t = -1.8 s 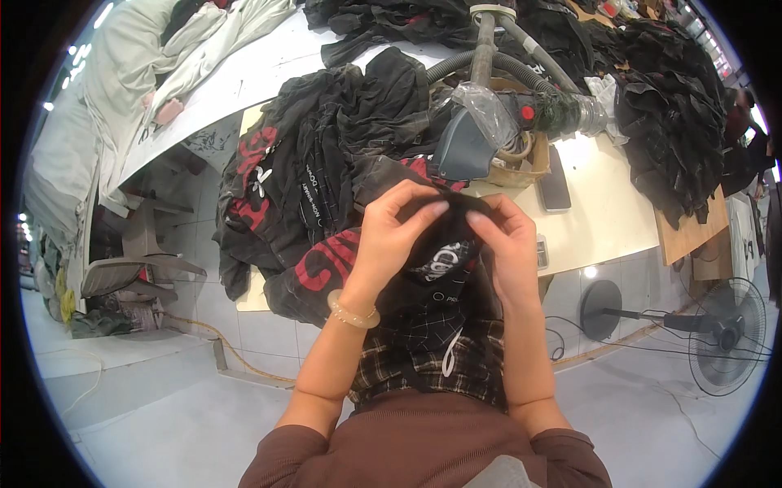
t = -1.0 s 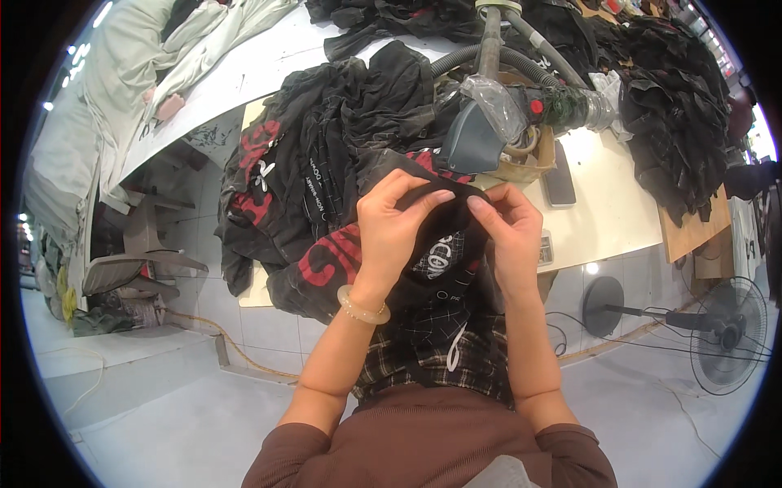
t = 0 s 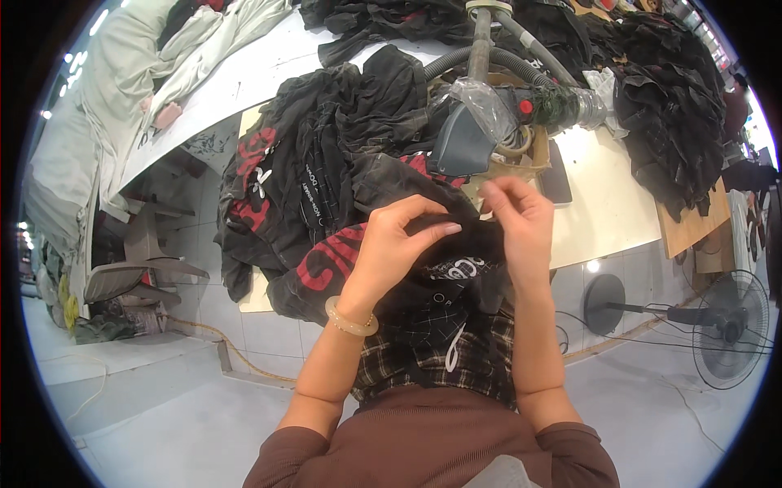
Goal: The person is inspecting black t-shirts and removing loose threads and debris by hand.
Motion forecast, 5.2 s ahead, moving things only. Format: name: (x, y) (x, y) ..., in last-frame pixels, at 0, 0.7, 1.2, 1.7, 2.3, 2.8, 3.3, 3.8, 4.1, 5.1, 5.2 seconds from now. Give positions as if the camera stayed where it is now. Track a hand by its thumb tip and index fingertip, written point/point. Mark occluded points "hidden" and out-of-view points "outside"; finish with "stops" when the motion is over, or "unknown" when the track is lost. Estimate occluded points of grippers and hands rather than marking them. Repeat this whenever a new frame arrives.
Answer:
black t-shirt with red and white print: (434, 256) (425, 244) (426, 266) (430, 259) (433, 249) (431, 244) (432, 273) (436, 259) (435, 252) stops
left hand: (450, 231)/(440, 218) (423, 306)/(427, 279) (416, 217)/(420, 189) (386, 256)/(380, 249) (355, 217)/(363, 183) (386, 228)/(375, 182) (439, 246)/(440, 226) (441, 232)/(433, 217) (440, 206)/(432, 195) (436, 188)/(427, 182) (438, 188)/(429, 183)
right hand: (484, 187)/(480, 194) (479, 181)/(456, 200) (473, 263)/(477, 253) (504, 240)/(502, 226) (545, 223)/(534, 219) (455, 243)/(467, 222) (454, 228)/(457, 226) (534, 193)/(530, 191) (458, 211)/(464, 199) (458, 191)/(463, 190) (461, 192)/(465, 191)

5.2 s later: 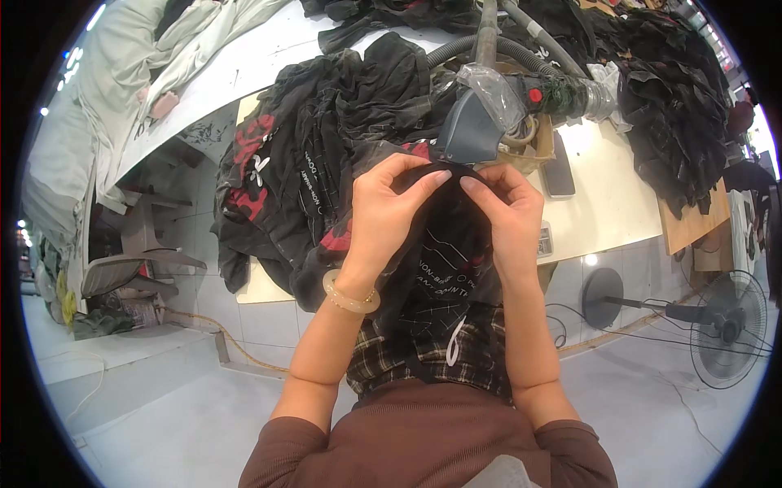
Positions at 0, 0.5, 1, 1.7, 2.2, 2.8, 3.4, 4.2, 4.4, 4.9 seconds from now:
left hand: (442, 177)/(433, 171) (446, 175)/(438, 170) (438, 186)/(435, 174) (445, 213)/(439, 190) (442, 207)/(441, 194) (437, 175)/(445, 173) (441, 173)/(449, 171) (430, 213)/(430, 197) (437, 214)/(432, 204) (431, 215)/(428, 204)
right hand: (466, 181)/(470, 180) (473, 183)/(479, 183) (480, 184)/(484, 185) (455, 198)/(464, 195) (475, 196)/(477, 194) (467, 178)/(459, 183) (475, 177)/(465, 180) (467, 207)/(467, 193) (463, 213)/(464, 200) (474, 193)/(475, 196)

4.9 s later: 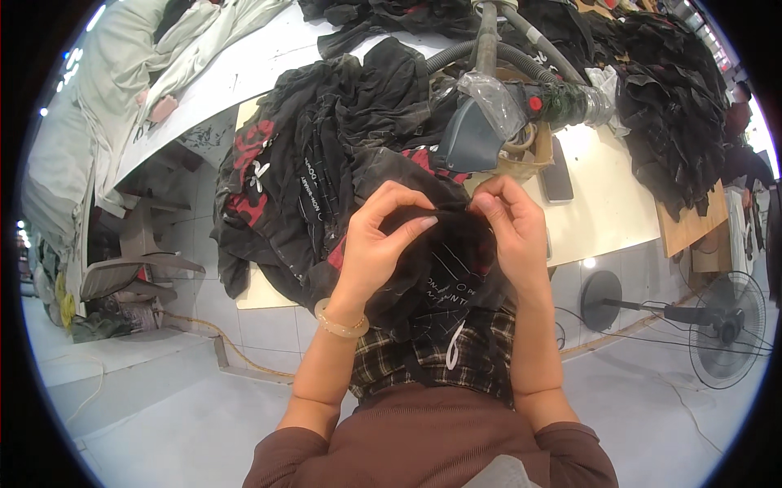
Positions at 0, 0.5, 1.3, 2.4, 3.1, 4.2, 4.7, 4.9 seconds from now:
black t-shirt with red and white print: (437, 256) (440, 261) (428, 256) (428, 253) (398, 261) (406, 227) (420, 226) (409, 216)
left hand: (430, 223)/(427, 212) (441, 227)/(436, 214) (373, 237)/(401, 244) (364, 239)/(373, 196) (330, 307)/(327, 308) (465, 266)/(458, 219) (442, 245)/(435, 231) (445, 248)/(437, 239)
right hand: (473, 201)/(473, 203) (472, 201)/(470, 206) (475, 241)/(470, 234) (514, 225)/(517, 225) (460, 225)/(463, 233) (483, 219)/(480, 199) (458, 234)/(464, 212) (446, 236)/(450, 226)

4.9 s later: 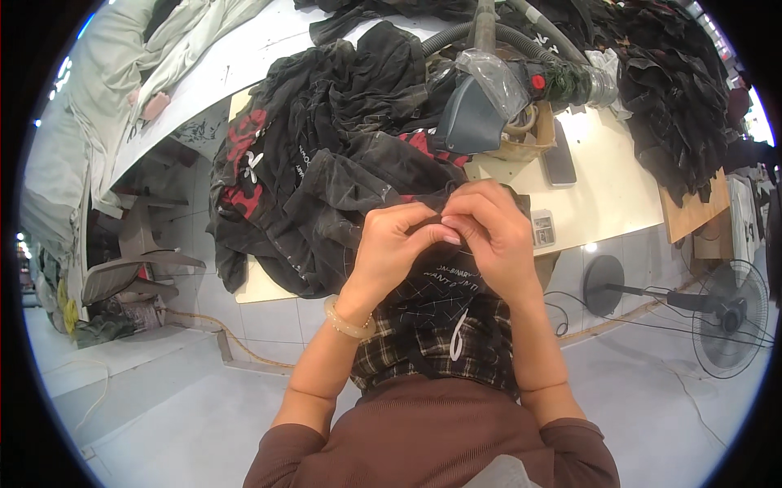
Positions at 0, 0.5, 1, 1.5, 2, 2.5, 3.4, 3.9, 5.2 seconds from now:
black t-shirt with red and white print: (409, 201) (427, 199) (399, 214) (408, 215) (405, 254) (437, 256) (433, 238) stops
left hand: (447, 234)/(439, 224) (446, 232)/(438, 217) (313, 190)/(301, 179) (431, 266)/(424, 258) (432, 291)/(414, 294) (417, 252)/(407, 220) (401, 193)/(406, 185) (411, 186)/(419, 173) (436, 177)/(432, 167)
right hand: (448, 222)/(453, 211) (477, 176)/(476, 183) (480, 176)/(468, 175) (534, 220)/(527, 204) (367, 234)/(378, 224) (501, 220)/(519, 233) (456, 215)/(450, 208) (465, 176)/(451, 171) (455, 175)/(452, 174)

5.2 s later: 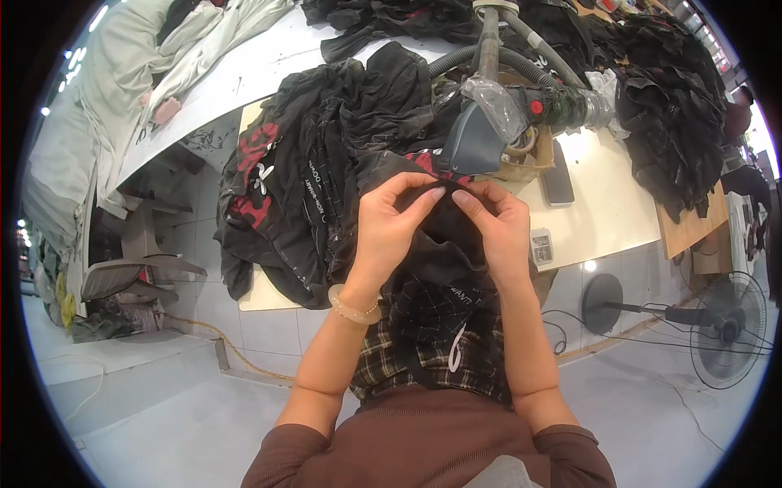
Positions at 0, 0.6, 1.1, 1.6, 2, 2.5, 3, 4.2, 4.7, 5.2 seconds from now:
black t-shirt with red and white print: (440, 250) (448, 248) (453, 247) (444, 245) (443, 253) (442, 256) (447, 256) (448, 248) (453, 243) (456, 245)
left hand: (440, 195)/(437, 186) (446, 188)/(446, 180) (450, 186)/(449, 179) (430, 189)/(441, 190) (431, 204)/(428, 195) (440, 223)/(437, 200) (444, 218)/(441, 203) (427, 193)/(421, 187) stops
right hand: (457, 194)/(455, 193) (468, 187)/(466, 185) (475, 187)/(471, 183) (478, 189)/(473, 189) (474, 200)/(481, 191) (469, 207)/(475, 198) (472, 206)/(480, 200) (469, 198)/(495, 210) (470, 192)/(495, 206) (473, 189)/(499, 204)

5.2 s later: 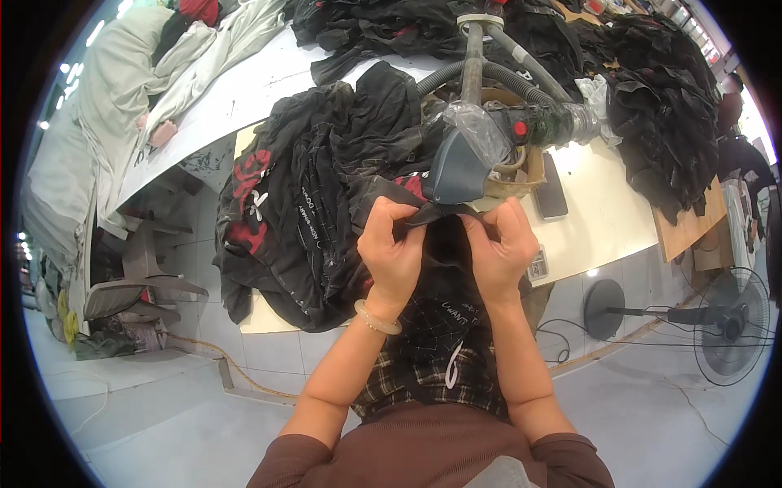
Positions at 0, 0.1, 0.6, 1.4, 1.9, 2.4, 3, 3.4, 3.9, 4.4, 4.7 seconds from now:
black t-shirt with red and white print: (446, 268) (446, 268) (447, 266) (444, 272) (444, 282) (463, 283) (441, 295) (431, 287) (444, 283) (441, 277) (436, 275)
left hand: (418, 216)/(410, 215) (419, 216)/(410, 214) (428, 211)/(414, 205) (473, 387)/(496, 341) (403, 320)/(396, 290) (299, 289)/(292, 268) (422, 351)/(416, 305) (391, 276)/(388, 250) (422, 239)/(430, 235) (433, 232)/(435, 219) (430, 228)/(427, 220)
right hand: (461, 213)/(487, 226) (462, 213)/(488, 226) (468, 215)/(487, 222) (526, 229)/(524, 227) (520, 265)/(505, 261) (697, 260)/(681, 239) (420, 261)/(437, 245) (436, 248)/(435, 240) (486, 240)/(471, 245) (480, 222)/(459, 217) (476, 221)/(453, 212)

